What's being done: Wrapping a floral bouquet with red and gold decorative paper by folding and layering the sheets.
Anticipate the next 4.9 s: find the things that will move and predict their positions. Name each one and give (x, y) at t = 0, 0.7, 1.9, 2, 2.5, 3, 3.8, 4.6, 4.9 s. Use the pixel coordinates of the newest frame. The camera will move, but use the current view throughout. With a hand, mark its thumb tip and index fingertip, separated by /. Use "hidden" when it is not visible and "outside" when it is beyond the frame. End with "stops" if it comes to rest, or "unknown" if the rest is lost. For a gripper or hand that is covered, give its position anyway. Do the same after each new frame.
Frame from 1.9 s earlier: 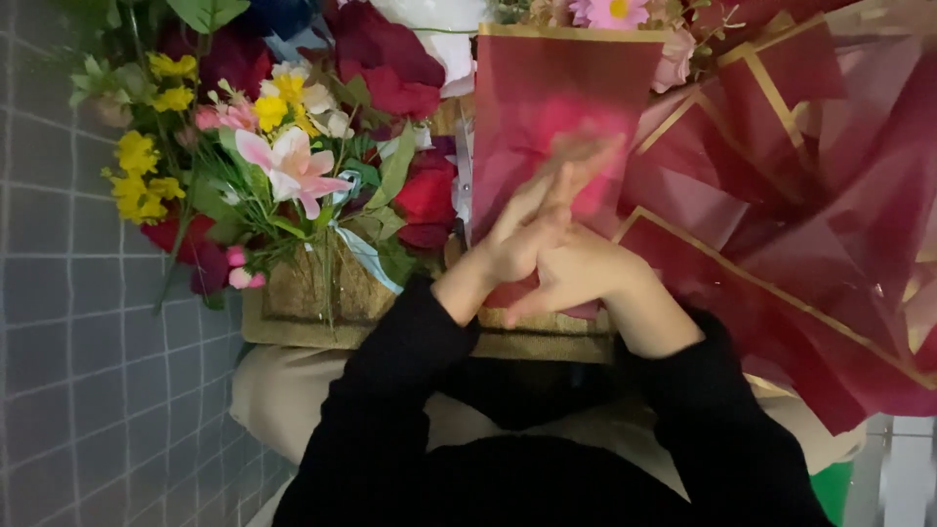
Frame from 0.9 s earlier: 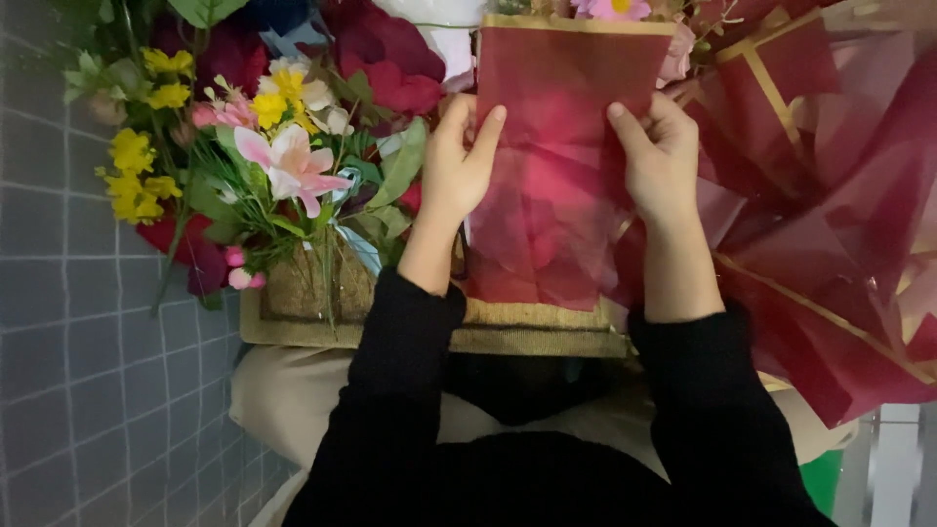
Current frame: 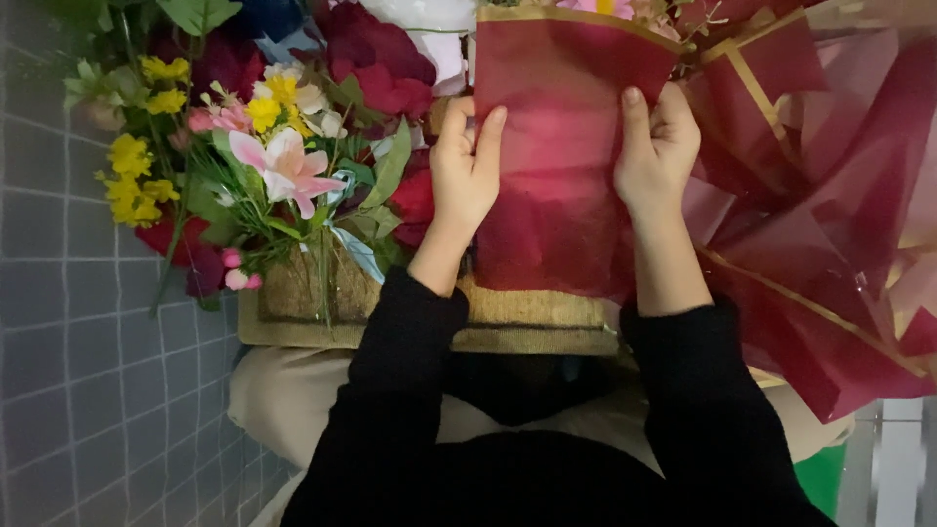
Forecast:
red wrapping sheet with gold edge: (561, 151) (574, 156) (592, 147) (575, 160) (568, 164) (559, 183) (560, 186) (555, 214) (552, 224)
left hand: (499, 119)/(492, 108) (501, 130)/(501, 113) (450, 109)/(455, 89) (484, 128)/(482, 97) (481, 124)/(491, 136) (481, 126)/(485, 113) (479, 126)/(488, 128) (493, 123)/(488, 100) (490, 124)/(493, 135)
right hand: (634, 94)/(627, 83) (649, 100)/(643, 99) (681, 88)/(684, 121) (652, 104)/(654, 107) (649, 106)/(628, 103) (635, 116)/(618, 123) (646, 114)/(649, 147) (617, 125)/(608, 131) (621, 120)/(608, 132)

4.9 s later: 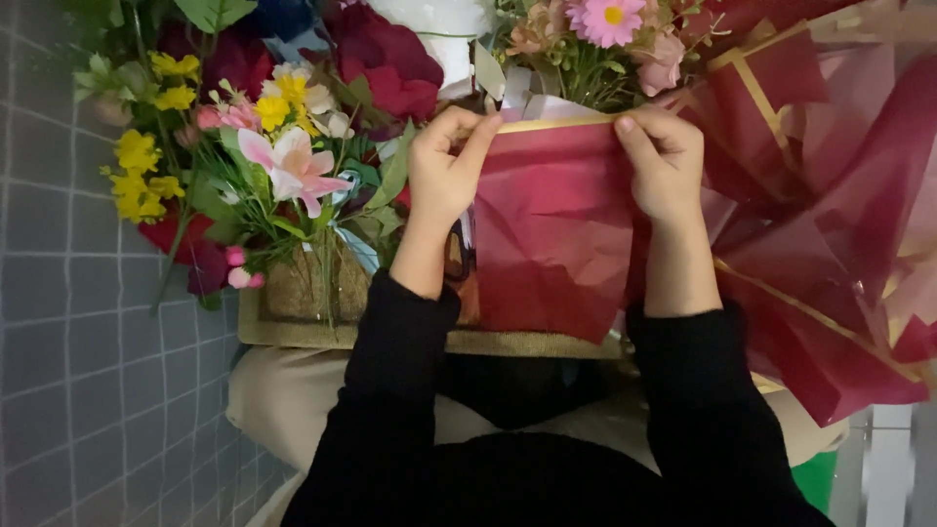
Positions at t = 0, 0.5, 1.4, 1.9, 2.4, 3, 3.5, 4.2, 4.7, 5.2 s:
red wrapping sheet with gold edge: (555, 222) (559, 222) (568, 229) (561, 250) (547, 254) (547, 247) (555, 247) (551, 236) (556, 233) (576, 193)
left hand: (495, 121)/(498, 132) (499, 120)/(499, 136) (522, 133)/(512, 135) (547, 158)/(537, 151) (528, 148)/(526, 144) (515, 138)/(499, 140) (505, 132)/(501, 128) (487, 113)/(493, 119) (477, 105)/(492, 127) (514, 137)/(519, 142)
right hand: (625, 119)/(612, 132) (632, 114)/(617, 126) (628, 115)/(649, 78) (548, 156)/(551, 151) (554, 155)/(560, 152) (585, 136)/(594, 134) (592, 135)/(600, 135) (614, 122)/(608, 127) (619, 114)/(611, 119) (681, 89)/(662, 114)

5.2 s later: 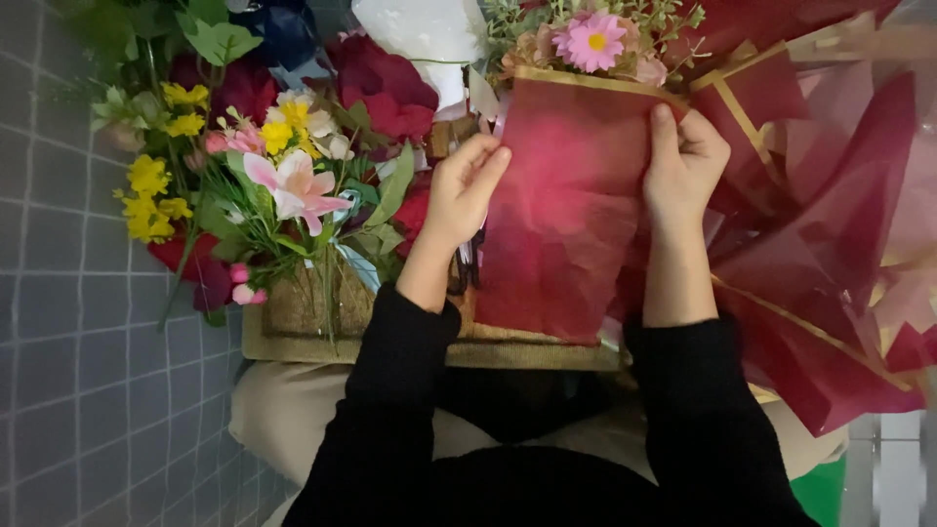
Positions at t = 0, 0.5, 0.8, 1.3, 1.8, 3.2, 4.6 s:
red wrapping sheet with gold edge: (567, 205) (540, 175) (550, 157) (557, 138) (558, 138) (548, 108) (546, 96)
left hand: (506, 153)/(511, 157) (468, 126)/(481, 140) (497, 138)/(494, 140) (479, 134)/(486, 161) (472, 132)/(481, 173) (475, 130)/(467, 182) (481, 131)/(475, 169)
right hand: (663, 106)/(647, 130) (603, 137)/(617, 182) (625, 123)/(634, 176) (629, 117)/(632, 172) (637, 117)/(637, 172) (619, 132)/(622, 178) (617, 122)/(614, 145)

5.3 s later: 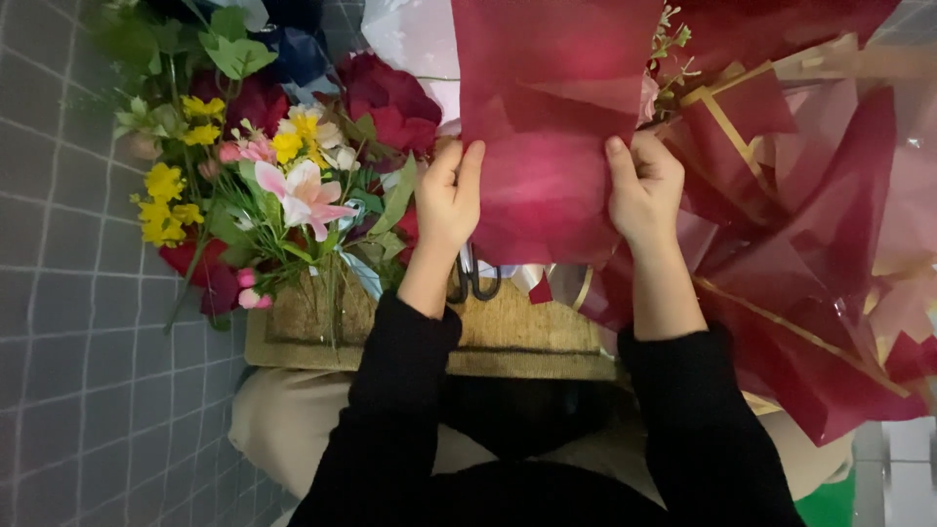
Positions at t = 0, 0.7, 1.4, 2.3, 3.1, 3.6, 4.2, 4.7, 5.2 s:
red wrapping sheet with gold edge: (546, 123) (555, 123) (563, 117) (566, 118) (562, 125) (558, 126) stops
left hand: (481, 145)/(470, 190) (491, 153)/(500, 174) (493, 155)/(497, 168) (488, 156)/(502, 155) (481, 164)/(502, 156) (480, 164)/(501, 151) (481, 161)/(492, 154) (503, 165)/(503, 154) (502, 165)/(505, 157)
right hand: (618, 141)/(606, 155) (617, 138)/(609, 167) (627, 137)/(622, 178) (632, 131)/(624, 174) (627, 143)/(616, 174) (621, 143)/(612, 175) (628, 143)/(609, 142) stops

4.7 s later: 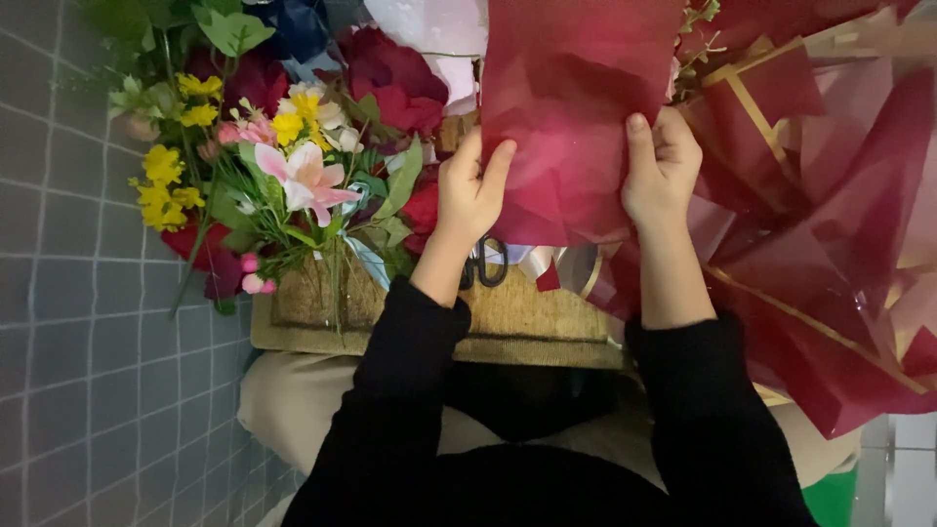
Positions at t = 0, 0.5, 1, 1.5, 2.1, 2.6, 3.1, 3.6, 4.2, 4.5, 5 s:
right hand: (640, 114)/(625, 119) (638, 116)/(624, 119) (645, 121)/(628, 117) (657, 119)/(637, 134) (650, 115)/(643, 138) (605, 140)/(609, 137) (617, 126)/(616, 129) (619, 135)/(607, 159) (622, 134)/(615, 161) (622, 132)/(615, 167) (644, 132)/(625, 154)

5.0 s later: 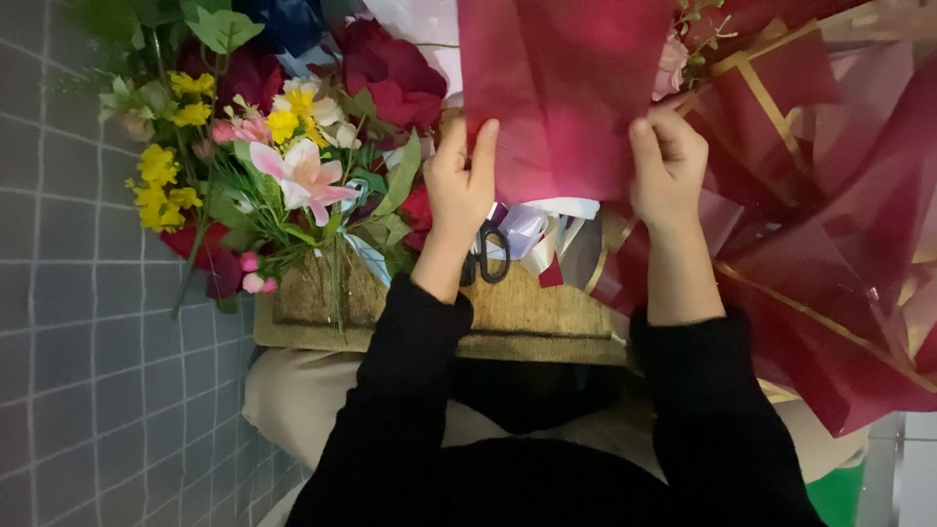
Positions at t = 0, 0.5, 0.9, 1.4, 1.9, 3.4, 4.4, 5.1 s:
red wrapping sheet with gold edge: (559, 79) (567, 71) (570, 72) (580, 79) (568, 100) (562, 91) (547, 97) (504, 112)
left hand: (493, 122)/(493, 127) (516, 141)/(508, 120) (507, 138)/(510, 128) (500, 144)/(495, 109) (516, 139)/(514, 124) (520, 142)/(515, 119) (476, 133)/(477, 97) (457, 155)/(476, 127)
right hand: (645, 119)/(625, 141) (634, 122)/(627, 137) (639, 116)/(633, 129) (650, 129)/(638, 104) (618, 131)/(613, 125) (599, 143)/(617, 163) (572, 161)/(575, 152) (543, 160)/(622, 82)

